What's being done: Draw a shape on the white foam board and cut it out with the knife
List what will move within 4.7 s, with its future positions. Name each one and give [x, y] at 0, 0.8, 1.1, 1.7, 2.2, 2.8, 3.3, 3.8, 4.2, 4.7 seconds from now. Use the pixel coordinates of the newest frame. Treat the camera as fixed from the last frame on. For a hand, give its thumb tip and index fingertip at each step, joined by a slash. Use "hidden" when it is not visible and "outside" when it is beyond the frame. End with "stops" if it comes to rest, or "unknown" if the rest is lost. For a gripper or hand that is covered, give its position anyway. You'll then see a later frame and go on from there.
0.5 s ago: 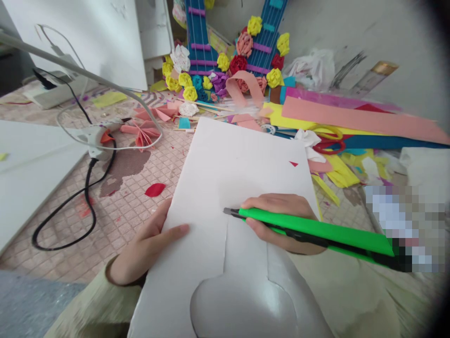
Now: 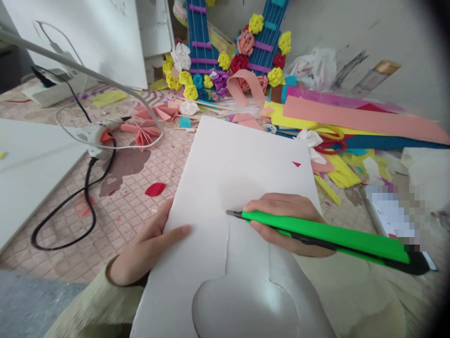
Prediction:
green and black utility knife: [318, 236] [302, 197] [300, 200] [309, 212] [319, 228] [392, 245] [305, 303] [295, 289] [293, 287] [294, 283]
white foam board: [238, 222] [237, 224] [237, 224] [237, 225] [237, 225] [236, 218] [229, 215] [230, 210] stops
left hand: [194, 221]/[189, 192] [195, 222]/[188, 196] [195, 220]/[187, 192] [197, 221]/[189, 192] [197, 222]/[190, 194] [188, 223]/[179, 194] [196, 241]/[182, 210] [197, 240]/[183, 211] [196, 239]/[182, 210] [196, 237]/[181, 207]
right hand: [255, 223]/[247, 220] [252, 206]/[248, 199] [249, 211]/[245, 205] [250, 213]/[245, 211] [251, 219]/[250, 223] [305, 218]/[300, 199] [254, 250]/[254, 234] [252, 249]/[250, 231] [252, 248]/[248, 230] [249, 244]/[244, 226]

